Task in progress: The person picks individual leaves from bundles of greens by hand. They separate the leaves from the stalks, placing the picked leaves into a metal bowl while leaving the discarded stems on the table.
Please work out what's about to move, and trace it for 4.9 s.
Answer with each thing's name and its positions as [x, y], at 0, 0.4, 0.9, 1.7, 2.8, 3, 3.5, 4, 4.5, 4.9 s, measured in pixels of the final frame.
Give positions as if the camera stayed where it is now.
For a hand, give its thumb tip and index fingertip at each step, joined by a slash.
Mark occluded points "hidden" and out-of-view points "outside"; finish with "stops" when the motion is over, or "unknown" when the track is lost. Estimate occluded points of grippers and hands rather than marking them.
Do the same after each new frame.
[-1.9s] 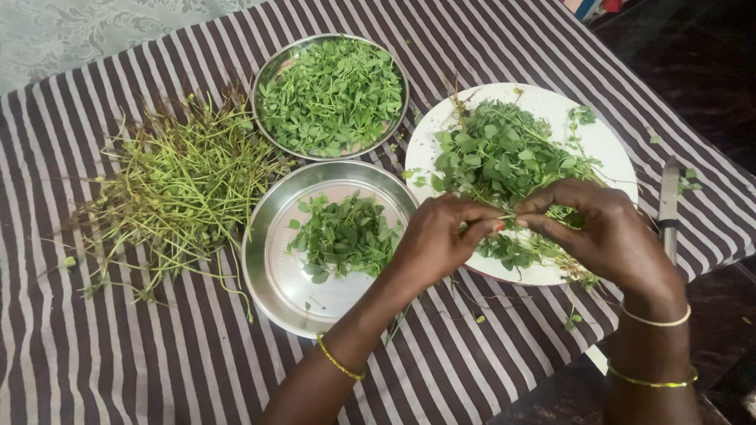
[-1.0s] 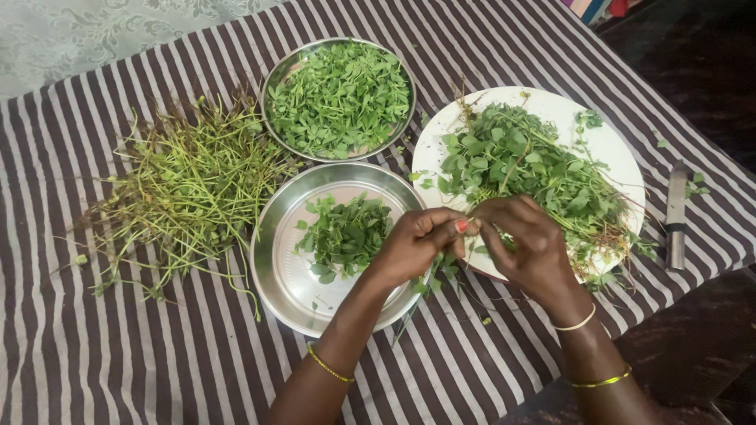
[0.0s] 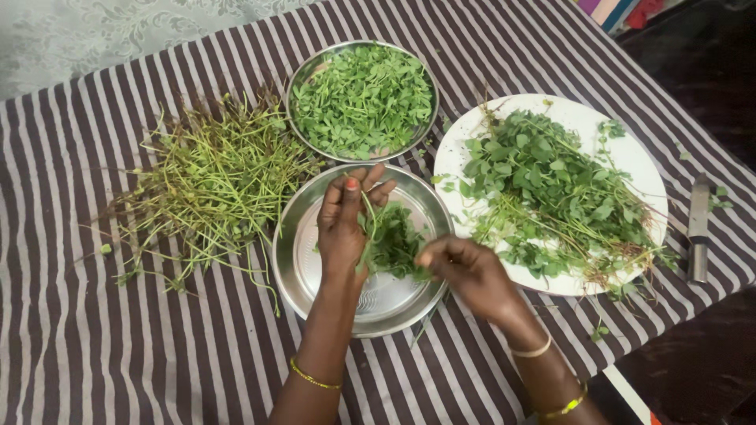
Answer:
short leafy sprig: [372, 224] [383, 228] [377, 225] [384, 224] [393, 221] [396, 222] [388, 224] hidden hidden hidden
left hand: [353, 182]/[365, 174] [364, 190]/[374, 182] [345, 185]/[357, 178] [360, 190]/[373, 183] [378, 206]/[390, 205] [385, 208]/[397, 203] [378, 208]/[391, 204] [448, 198]/[448, 182] [522, 180]/[532, 160] [534, 187]/[547, 180]
right hand: [429, 257]/[423, 263] [398, 255]/[397, 260] [384, 259]/[384, 231] [397, 232]/[391, 228] [412, 232]/[402, 226] [406, 229]/[398, 221] [398, 242]/[395, 231] [522, 204]/[523, 198] [589, 190]/[588, 187] [631, 178]/[634, 179]

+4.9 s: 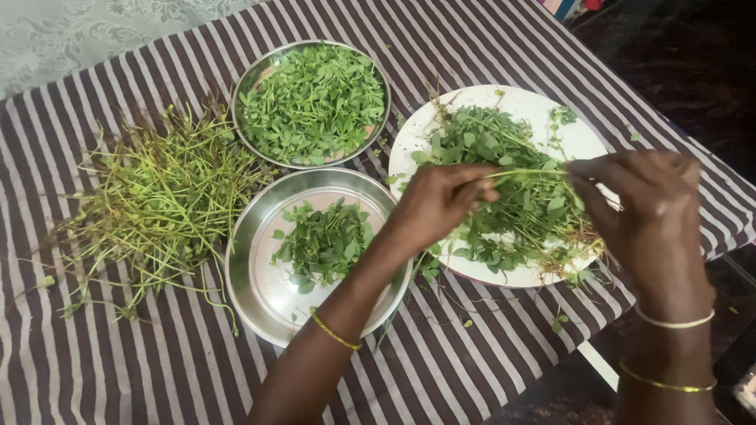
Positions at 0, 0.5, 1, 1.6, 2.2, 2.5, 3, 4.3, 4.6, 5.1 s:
leafy sprig with thin brown root: [520, 174] [424, 176] [355, 200] [306, 221] [293, 224] [302, 216] [310, 221] [323, 245] [293, 236] hidden
left hand: [487, 182]/[500, 175] [411, 193]/[433, 191] [365, 209]/[382, 194] [309, 214]/[325, 205] [309, 218]/[322, 205] [314, 214]/[329, 208] [333, 220]/[347, 210] [345, 238]/[347, 247] [318, 232]/[324, 244] [343, 247]/[343, 224]
right hand: [576, 168]/[580, 169] [535, 186]/[529, 180] [389, 259]/[394, 244] [383, 238]/[383, 231] [348, 231]/[347, 228] [344, 312]/[344, 313] [352, 240]/[353, 229] [369, 236]/[367, 230] [401, 216]/[395, 211] [372, 239]/[369, 225]

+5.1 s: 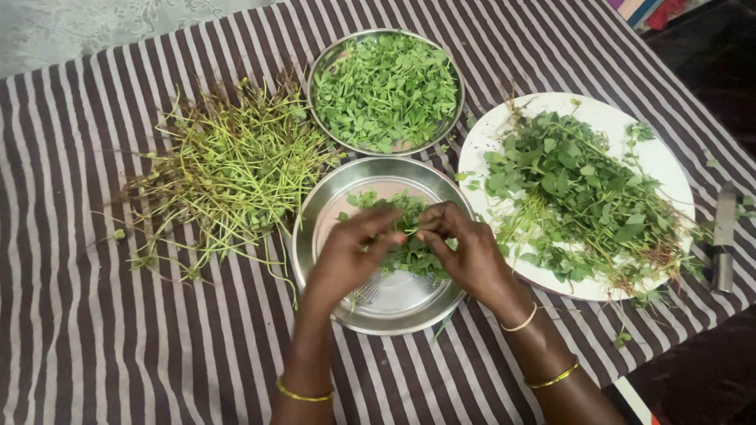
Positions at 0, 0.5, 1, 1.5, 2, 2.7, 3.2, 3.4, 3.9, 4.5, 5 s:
bunch of leafy greens with roots: [574, 185] [574, 185] [574, 185] [574, 185] [589, 169] [571, 195] stops
long leafy sprig with reddish root: hidden hidden hidden hidden hidden [578, 175] [580, 148] [526, 160] [497, 184] [433, 178] [404, 185]
left hand: [398, 235]/[399, 213] [408, 231]/[411, 239] [387, 223]/[398, 221] [487, 192]/[498, 177] [512, 189]/[522, 157] [546, 167]/[560, 159] [540, 135]/[549, 123] [513, 168]/[519, 160] [495, 194]/[502, 194] [434, 201]/[437, 187] [405, 205]/[406, 197]
right hand: [425, 232]/[424, 218] [426, 233]/[420, 225] [418, 228]/[408, 216] [583, 184]/[612, 135] [624, 172]/[617, 162] [599, 179]/[595, 172] [618, 174]/[628, 151] [640, 165]/[726, 134] [532, 194]/[520, 180] [449, 224]/[450, 218] [426, 235]/[426, 216]

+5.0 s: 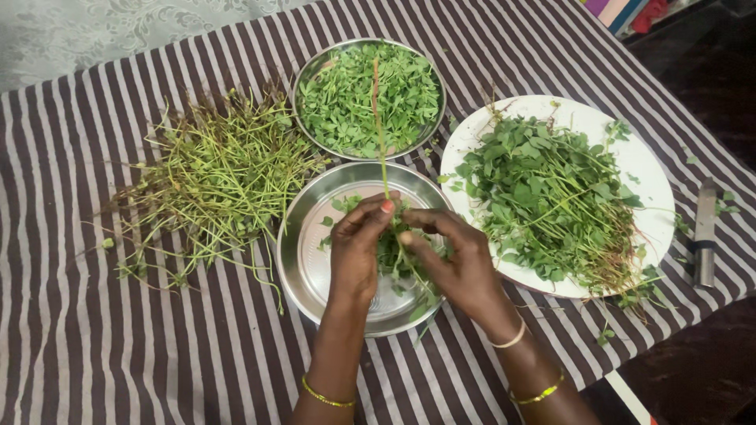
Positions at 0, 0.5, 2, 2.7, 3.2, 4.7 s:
long leafy sprig with reddish root: [386, 189] [364, 189] [306, 203] [311, 209] [281, 205] [314, 201]
left hand: [388, 208]/[390, 201] [370, 202]/[379, 200] [297, 200]/[308, 191] [289, 199]/[301, 193] [266, 202]/[273, 199] [305, 205]/[313, 204]
right hand: [408, 239]/[408, 219] [426, 239]/[414, 227] [433, 255]/[421, 249] [413, 262]/[405, 243] [428, 271]/[424, 264] [419, 269]/[410, 264]

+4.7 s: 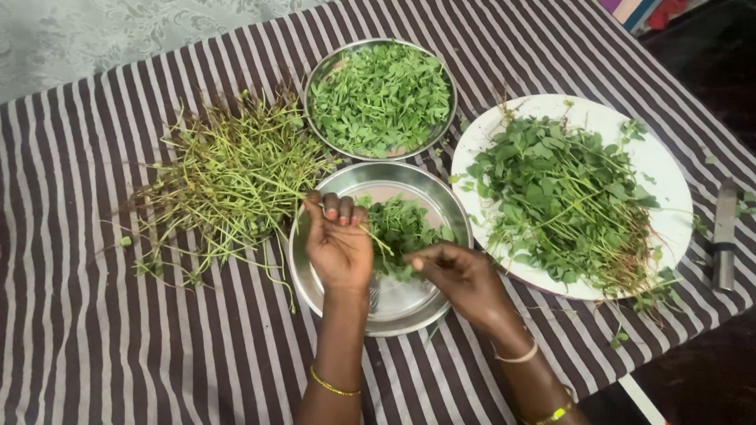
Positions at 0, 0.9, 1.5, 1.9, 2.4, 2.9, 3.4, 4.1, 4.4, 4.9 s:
long leafy sprig with reddish root: [317, 201] [326, 200] [405, 214] [324, 203] [346, 194] [334, 186] [310, 199] hidden hidden hidden
small leafy sprig: hidden hidden hidden hidden hidden hidden hidden [536, 210] [553, 205] [448, 232]
left hand: [308, 204]/[315, 204] [329, 206]/[335, 202] [420, 222]/[426, 219] [327, 198]/[328, 195] [361, 199]/[363, 194] [368, 200]/[366, 196] [346, 199]/[351, 197] [420, 220]/[402, 188] [447, 222]/[452, 201] [445, 236]/[442, 222]
right hand: [421, 267]/[412, 262] [400, 249]/[397, 238] [497, 201]/[494, 195] [430, 226]/[426, 215] [412, 217]/[409, 210] [404, 214]/[402, 205] [483, 187]/[482, 188] [546, 213]/[533, 198] [561, 196]/[564, 186] [450, 207]/[466, 162]

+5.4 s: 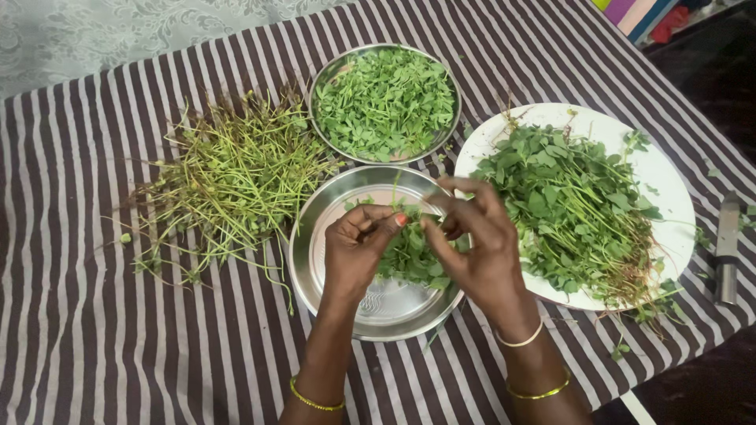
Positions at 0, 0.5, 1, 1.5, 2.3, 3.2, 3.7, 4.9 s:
small leafy sprig: [397, 216] [396, 213] [388, 211] [367, 213] [399, 221] hidden hidden hidden
thin leafy sprig: hidden hidden hidden hidden hidden hidden [577, 181] [476, 178]
left hand: [398, 220]/[397, 214] [392, 218]/[390, 214] [380, 211]/[377, 209] [357, 202]/[358, 203] [404, 226]/[400, 221] [204, 207]/[207, 205] [448, 219]/[442, 180] [403, 205]/[365, 180]
right hand: [420, 220]/[425, 199] [411, 223]/[415, 212] [428, 213]/[421, 213] [399, 258]/[394, 258] [459, 202]/[456, 196] [435, 215]/[431, 203] [606, 181]/[604, 186] [498, 181]/[491, 186]

